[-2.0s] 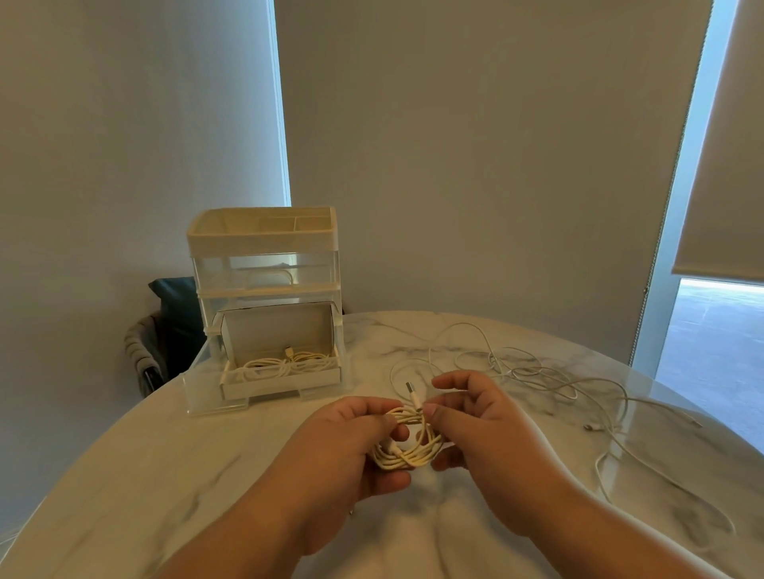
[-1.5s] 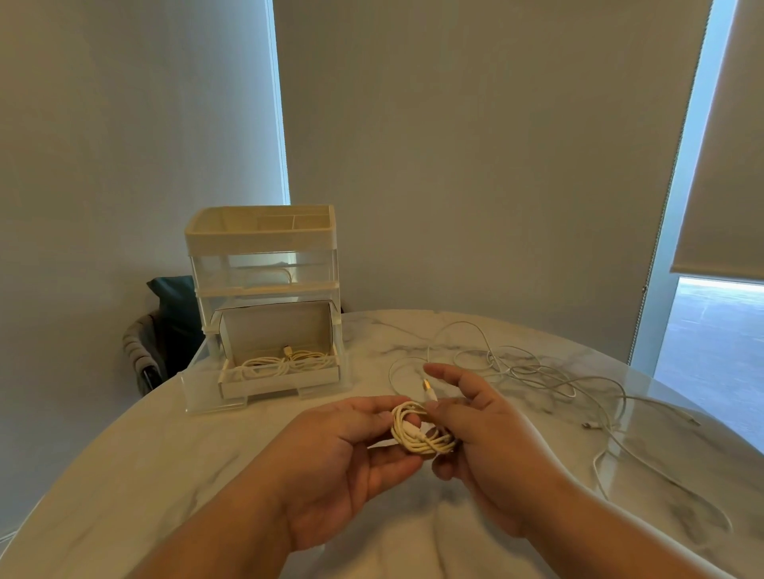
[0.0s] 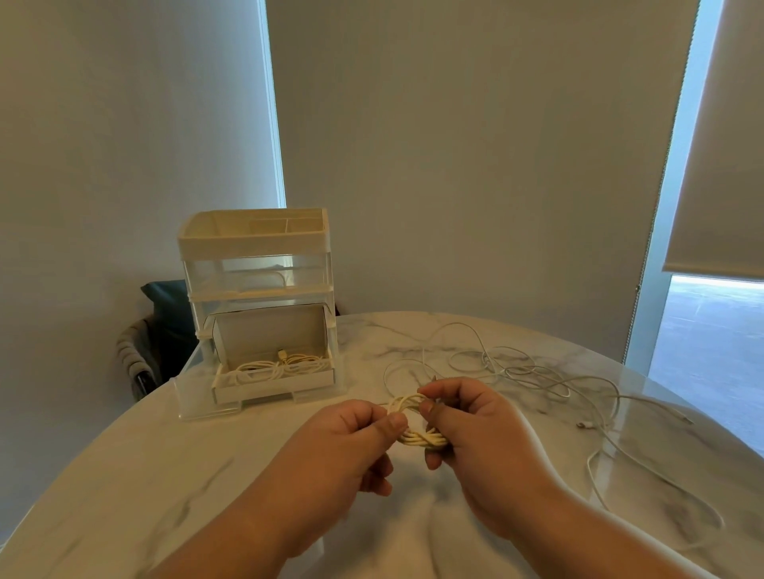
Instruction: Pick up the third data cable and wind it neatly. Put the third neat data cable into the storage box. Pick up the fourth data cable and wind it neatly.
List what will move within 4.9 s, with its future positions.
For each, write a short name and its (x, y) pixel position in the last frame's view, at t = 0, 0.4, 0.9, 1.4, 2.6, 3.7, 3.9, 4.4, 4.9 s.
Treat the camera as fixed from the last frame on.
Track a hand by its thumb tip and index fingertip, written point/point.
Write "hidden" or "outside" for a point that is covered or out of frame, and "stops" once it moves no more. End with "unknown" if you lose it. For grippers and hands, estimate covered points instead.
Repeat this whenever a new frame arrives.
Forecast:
coiled cream data cable: (415, 423) (405, 433) (386, 418) (374, 422) (254, 352) (252, 363) (244, 368) stops
left hand: (402, 415)/(412, 440) (394, 414)/(412, 416) (369, 406)/(383, 388) (347, 414)/(363, 399) (244, 357)/(242, 340) (217, 358)/(231, 344) (220, 349)/(234, 333) (328, 375)/(344, 371) (394, 397)/(392, 360)
right hand: (419, 406)/(415, 399) (409, 410)/(400, 397) (417, 412)/(411, 373) (381, 462)/(385, 412) (257, 348)/(262, 345) (269, 347)/(269, 355) (272, 336)/(279, 349) (421, 347)/(396, 341) (510, 370)/(487, 361)

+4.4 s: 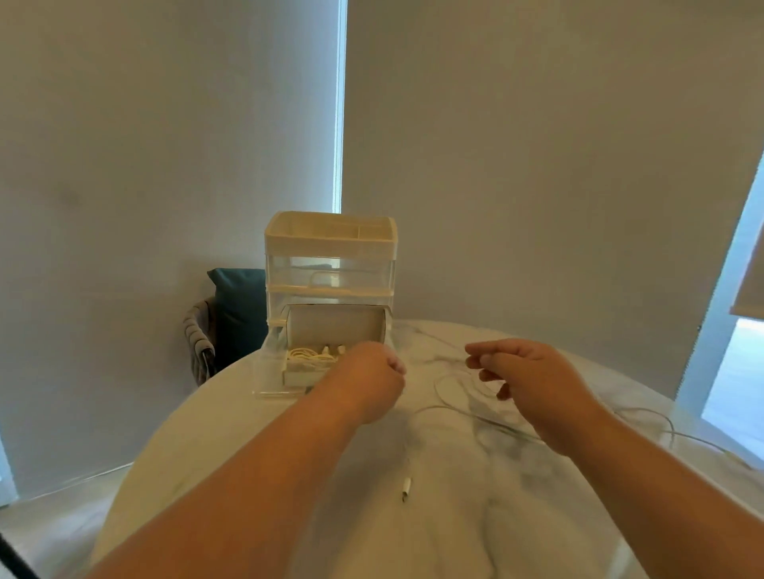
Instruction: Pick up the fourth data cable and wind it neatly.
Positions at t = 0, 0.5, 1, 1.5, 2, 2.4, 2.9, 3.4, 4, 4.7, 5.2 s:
long white data cable: (657, 424) (657, 424) (667, 507) (664, 460) (636, 423) (566, 435) (571, 397) (544, 429) (523, 435) (482, 397) (495, 389)
left hand: (396, 373)/(409, 372) (456, 402)/(455, 367) (554, 471)/(564, 445) (563, 468)/(566, 417) (551, 415)/(540, 389) (546, 416)/(553, 429) (463, 374)/(491, 392) (504, 395)/(516, 391) (485, 363)/(494, 374) (463, 364)/(468, 376) (475, 368)/(482, 377)
right hand: (488, 359)/(465, 351) (572, 392)/(549, 380) (658, 456)/(662, 450) (647, 406)/(652, 420) (595, 381)/(588, 383) (551, 366)/(533, 389) (570, 367)/(560, 365) (691, 344)/(534, 358) (539, 390)/(536, 390) (622, 363)/(603, 363) (638, 362)/(615, 314)

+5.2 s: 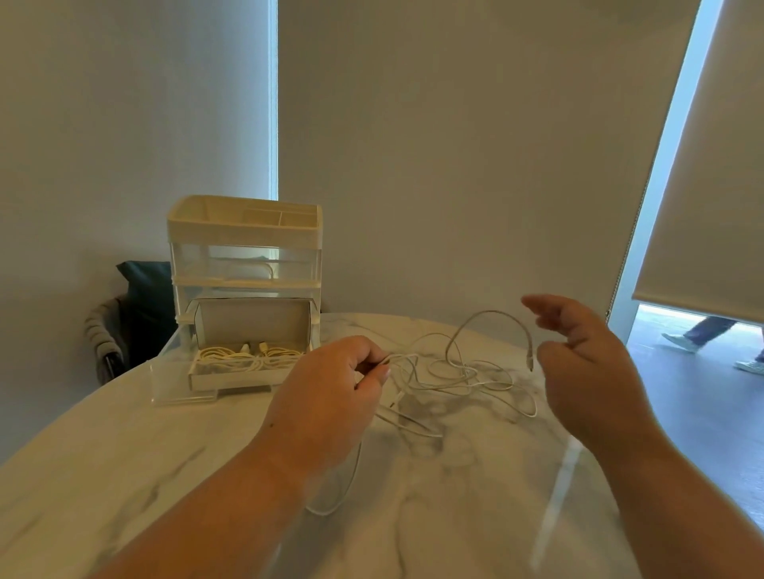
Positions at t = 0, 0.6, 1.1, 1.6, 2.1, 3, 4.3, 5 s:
long white data cable: (394, 382) (424, 394) (391, 450) (376, 398) (386, 439) (418, 467) (380, 432) (401, 427)
left hand: (387, 360)/(394, 369) (413, 374)/(415, 377) (353, 349)/(357, 362) (328, 373)/(351, 379) (358, 384)/(383, 377) (424, 420)/(422, 408) (370, 356)/(377, 336) (336, 337)/(358, 319)
right hand: (543, 346)/(522, 300) (433, 403)/(431, 401) (431, 508)/(423, 511) (494, 339)/(491, 349) (450, 396)/(444, 413) (437, 431)/(435, 448) (518, 369)/(484, 361) (458, 374)/(451, 372)

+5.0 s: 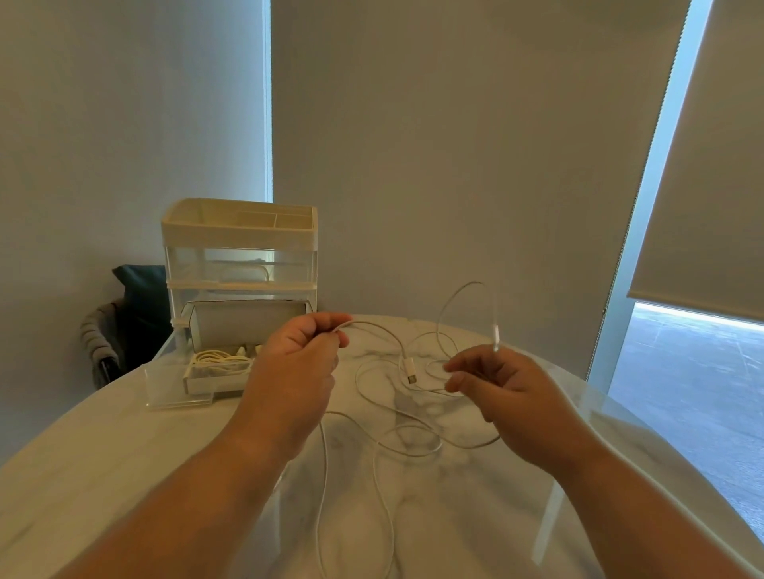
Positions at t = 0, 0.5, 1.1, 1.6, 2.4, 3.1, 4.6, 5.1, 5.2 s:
long white data cable: (396, 427) (407, 428) (421, 444) (454, 453) (462, 462) (481, 475) (441, 509) stops
left hand: (331, 338)/(353, 320) (374, 352)/(373, 321) (428, 384)/(435, 363) (389, 335)/(406, 349) (424, 362)/(436, 384) (380, 346)/(389, 368) (415, 393)/(458, 400) (416, 436)/(447, 407) (418, 445)/(453, 415)
right hand: (453, 374)/(446, 372) (428, 375)/(424, 402) (426, 376)/(422, 423) (449, 362)/(431, 380) (449, 381)/(449, 349) (461, 392)/(455, 352) (427, 382)/(432, 401) (419, 391)/(414, 397) (434, 375)/(418, 388)

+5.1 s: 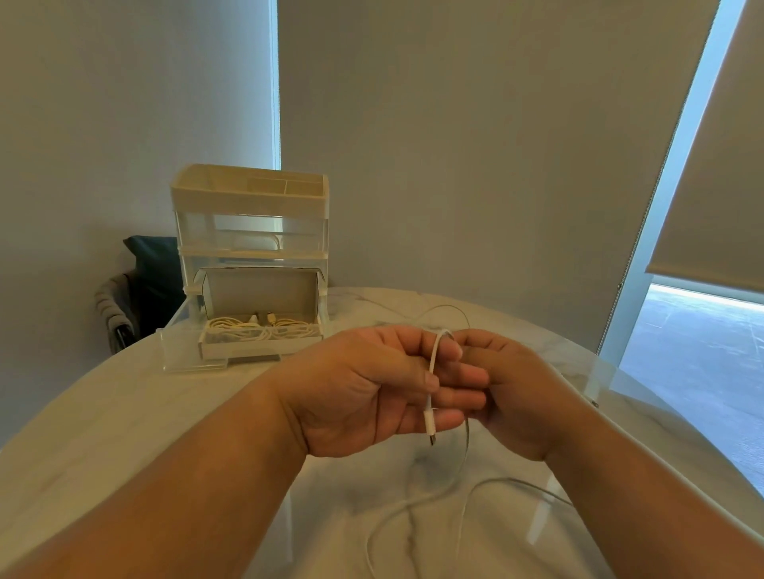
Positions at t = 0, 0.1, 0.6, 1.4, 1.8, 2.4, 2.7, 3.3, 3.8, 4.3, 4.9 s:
long white data cable: (460, 466) (458, 460) (458, 437) (471, 441) (465, 438) (457, 435) (451, 441) (467, 431) (430, 443) (396, 388) (431, 351)
left hand: (434, 396)/(466, 368) (436, 404)/(472, 375) (438, 413)/(476, 370) (460, 388)/(480, 376) (462, 397)/(481, 384) (399, 305)/(418, 279) (387, 319)/(403, 293) (432, 310)/(455, 315) (343, 290)/(362, 280) (352, 304)/(376, 301) (429, 350)/(444, 377)
right hand: (436, 354)/(430, 360) (451, 338)/(435, 351) (455, 324)/(452, 325) (455, 329)/(451, 330) (452, 330)/(450, 327) (433, 358)/(414, 378) (423, 366)/(405, 381) (440, 365)/(438, 388) (384, 411)/(355, 400) (391, 391)/(382, 403) (447, 342)/(435, 357)

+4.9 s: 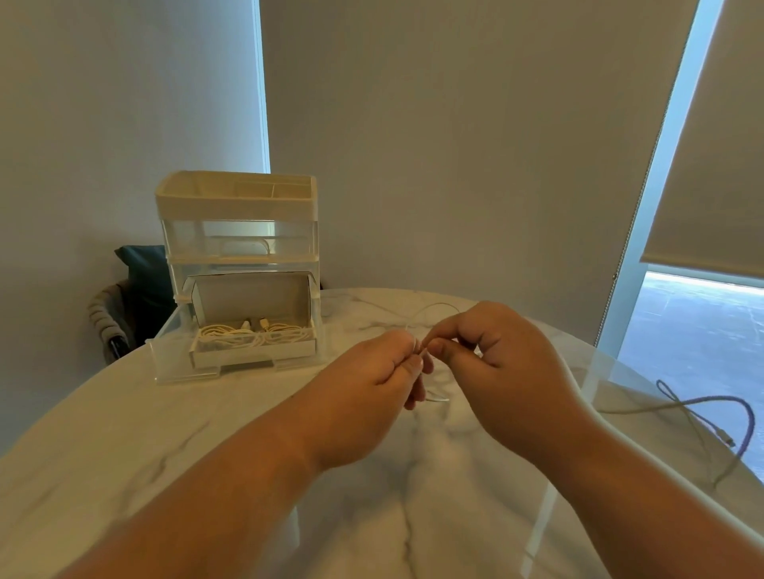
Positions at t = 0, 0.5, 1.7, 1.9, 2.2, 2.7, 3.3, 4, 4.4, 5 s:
long white data cable: (420, 352) (412, 380) (404, 403) (405, 395) (408, 384) (408, 385) (403, 354) (379, 348) (371, 350) (369, 354)
left hand: (419, 351)/(435, 378) (415, 366)/(444, 380) (420, 374)/(446, 409) (420, 371)/(443, 400) (421, 367)/(442, 389) (422, 368)/(447, 388) (390, 320)/(416, 322) (365, 299)/(389, 285) (358, 306)/(380, 288) (363, 312)/(389, 299)
right hand: (436, 342)/(425, 359) (437, 346)/(422, 366) (427, 351)/(419, 359) (431, 346)/(423, 353) (434, 343)/(426, 351) (435, 341)/(424, 342) (419, 360)/(408, 379) (384, 397)/(371, 411) (391, 414)/(366, 421) (393, 411)/(370, 405)

